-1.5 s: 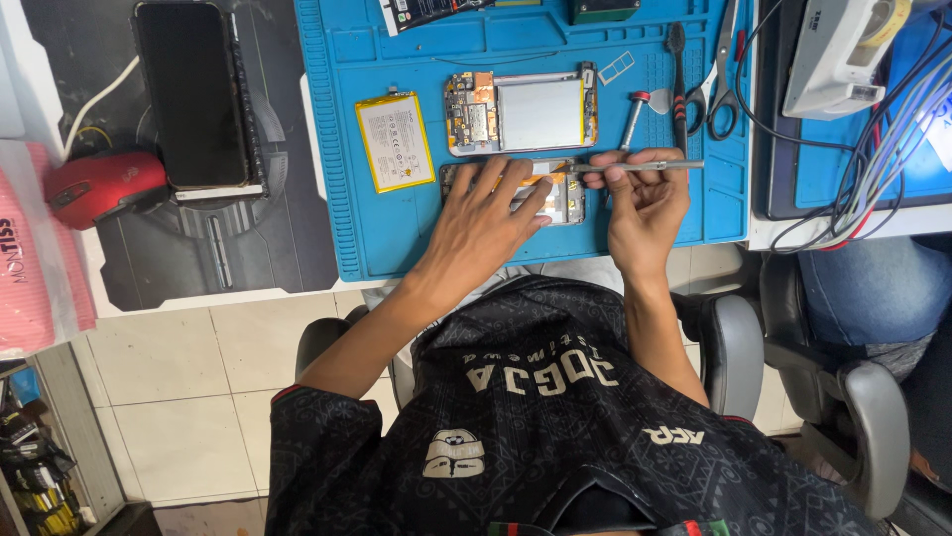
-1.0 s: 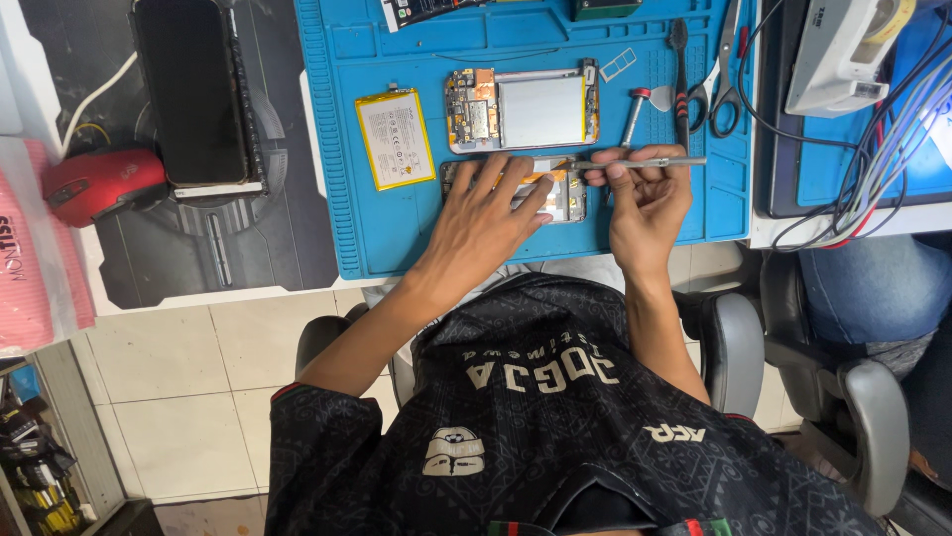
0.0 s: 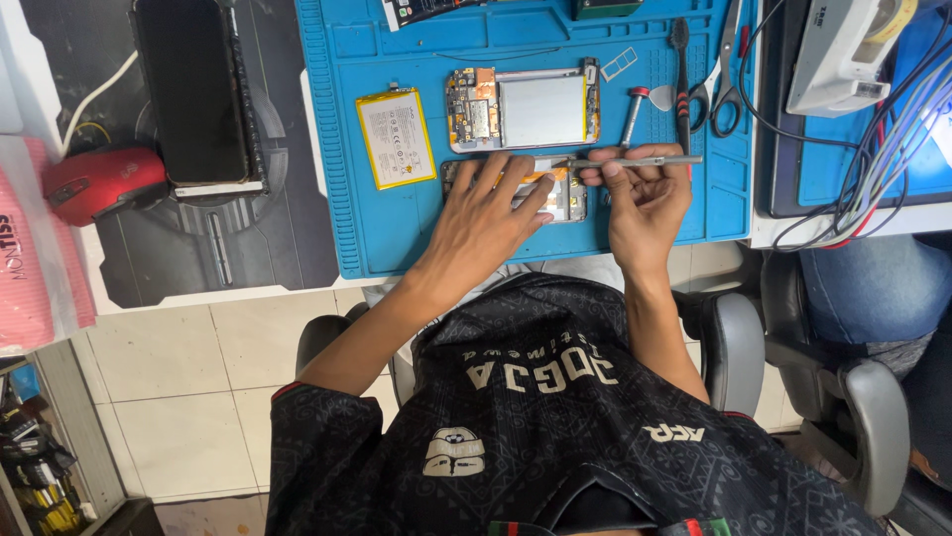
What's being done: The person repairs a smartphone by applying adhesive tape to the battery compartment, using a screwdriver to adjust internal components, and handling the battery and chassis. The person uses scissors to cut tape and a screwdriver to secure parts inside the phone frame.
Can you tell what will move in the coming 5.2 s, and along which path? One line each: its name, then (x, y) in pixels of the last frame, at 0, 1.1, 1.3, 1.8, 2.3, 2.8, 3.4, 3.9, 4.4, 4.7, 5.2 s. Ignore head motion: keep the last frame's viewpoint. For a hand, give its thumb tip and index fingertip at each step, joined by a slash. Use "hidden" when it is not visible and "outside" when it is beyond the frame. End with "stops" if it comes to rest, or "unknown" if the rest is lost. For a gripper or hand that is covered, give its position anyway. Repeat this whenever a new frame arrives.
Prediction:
silver metal craft knife: (634, 162) (632, 163) (633, 162) (613, 167) stops
left hand: (547, 221)/(544, 178) (542, 168)/(538, 167) (539, 163)/(533, 165) (502, 150)/(494, 148) (416, 133)/(401, 134) (438, 135)/(433, 134) (425, 150)/(448, 136) (491, 166)/(497, 155) (519, 176)/(513, 174) stops
right hand: (611, 161)/(629, 150) (610, 161)/(630, 151) (610, 161)/(630, 151) (590, 168)/(610, 157) stops

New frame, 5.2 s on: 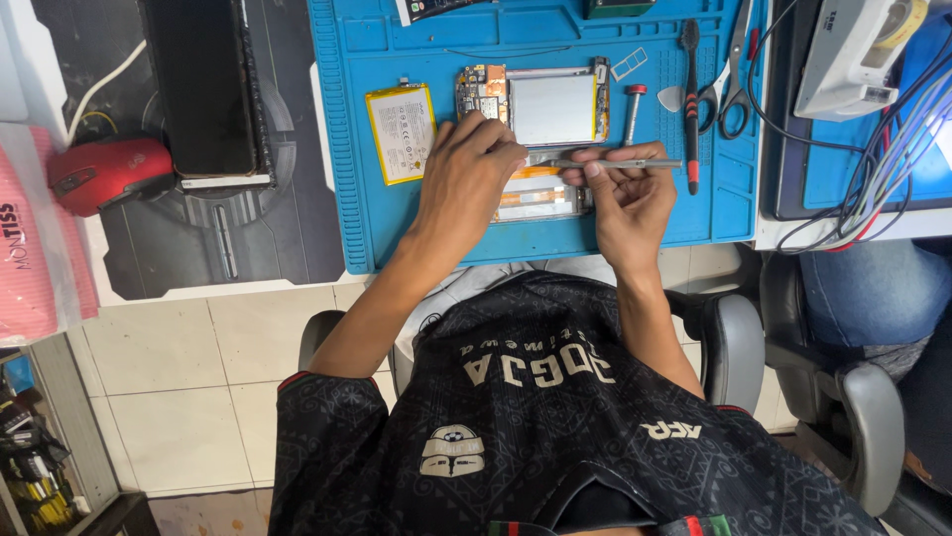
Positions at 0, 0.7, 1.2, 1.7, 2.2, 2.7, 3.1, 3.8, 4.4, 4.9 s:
silver metal craft knife: (613, 164) (613, 164) (608, 164) (617, 160) (613, 163) (610, 163) (609, 164) (621, 160) (649, 169) (646, 184)
left hand: (521, 168)/(520, 161) (520, 168)/(520, 161) (524, 170)/(520, 164) (519, 168)/(516, 166) (497, 176)/(520, 155) (507, 171)/(520, 158) (520, 172)/(517, 167) (498, 136)/(494, 135) (482, 131)/(479, 115) (491, 129)/(472, 112)
right hand: (592, 164)/(613, 156) (592, 163)/(611, 155) (590, 163)/(608, 154) (596, 159)/(614, 152) (592, 162)/(611, 154) (591, 162)/(610, 153) (590, 162)/(608, 154) (600, 159)/(617, 151) (627, 163)/(645, 160) (629, 177)/(646, 173)

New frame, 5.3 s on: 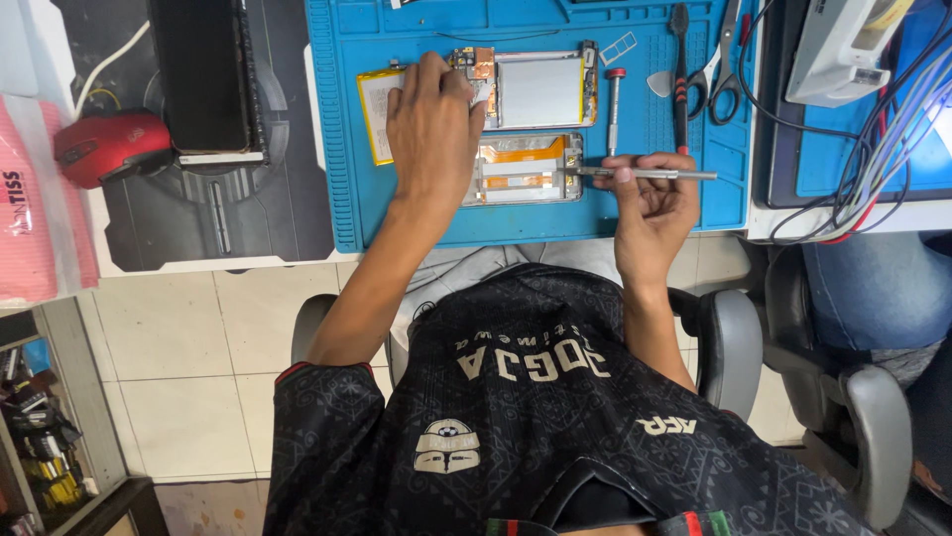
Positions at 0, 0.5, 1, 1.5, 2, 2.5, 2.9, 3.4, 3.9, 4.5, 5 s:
silver metal craft knife: (643, 173) (631, 194) (620, 202) stops
white tape backing strip: (480, 91) (484, 88) (463, 102) (442, 117) stops
left hand: (479, 111)/(464, 96) (478, 107)/(476, 71) (480, 105)/(486, 81) (427, 89)/(428, 64) (462, 111)/(456, 72) (527, 210)/(532, 117) (527, 211)/(530, 119) (526, 212)/(530, 120) (527, 211)/(530, 121) (528, 211)/(530, 122) (530, 209)/(532, 138)
right hand: (623, 167)/(642, 160) (608, 185)/(629, 182) (598, 189)/(615, 193) (599, 190)/(616, 194) (598, 190)/(616, 194) (598, 190)/(617, 196) (599, 190)/(618, 195) (598, 190)/(616, 196) stops

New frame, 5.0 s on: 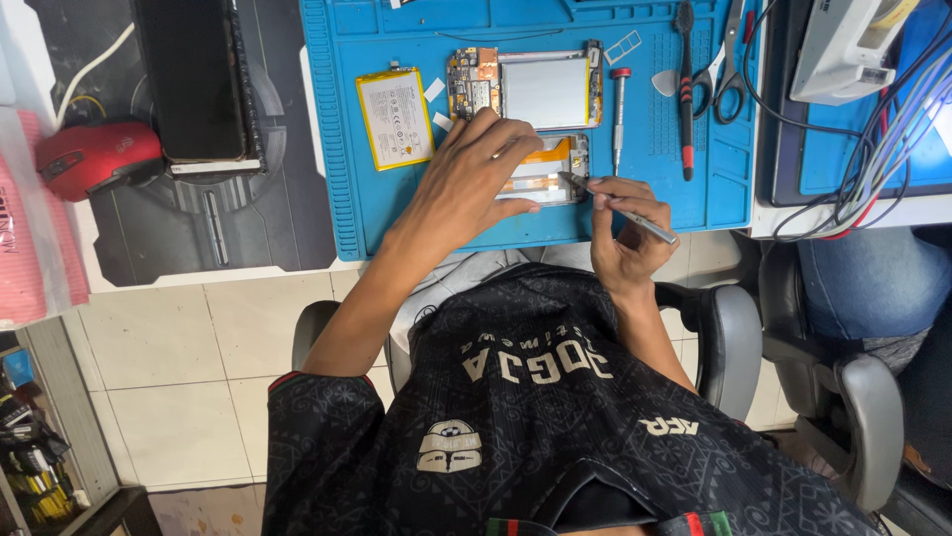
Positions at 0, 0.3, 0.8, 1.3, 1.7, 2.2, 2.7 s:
white tape backing strip: hidden hidden (556, 166) (552, 165) (521, 171) (447, 127) (449, 107)
left hand: (533, 215)/(534, 143) (542, 185)/(539, 152) (553, 181)/(556, 154) (553, 173)/(549, 162) (534, 167)/(528, 164) (440, 132)/(430, 127) (433, 107)/(437, 88)
right hand: (596, 194)/(615, 200) (595, 194)/(614, 198) (599, 192)/(617, 197) (599, 192)/(619, 195) (601, 193)/(618, 197) (602, 191)/(621, 197) (618, 186)/(649, 176)

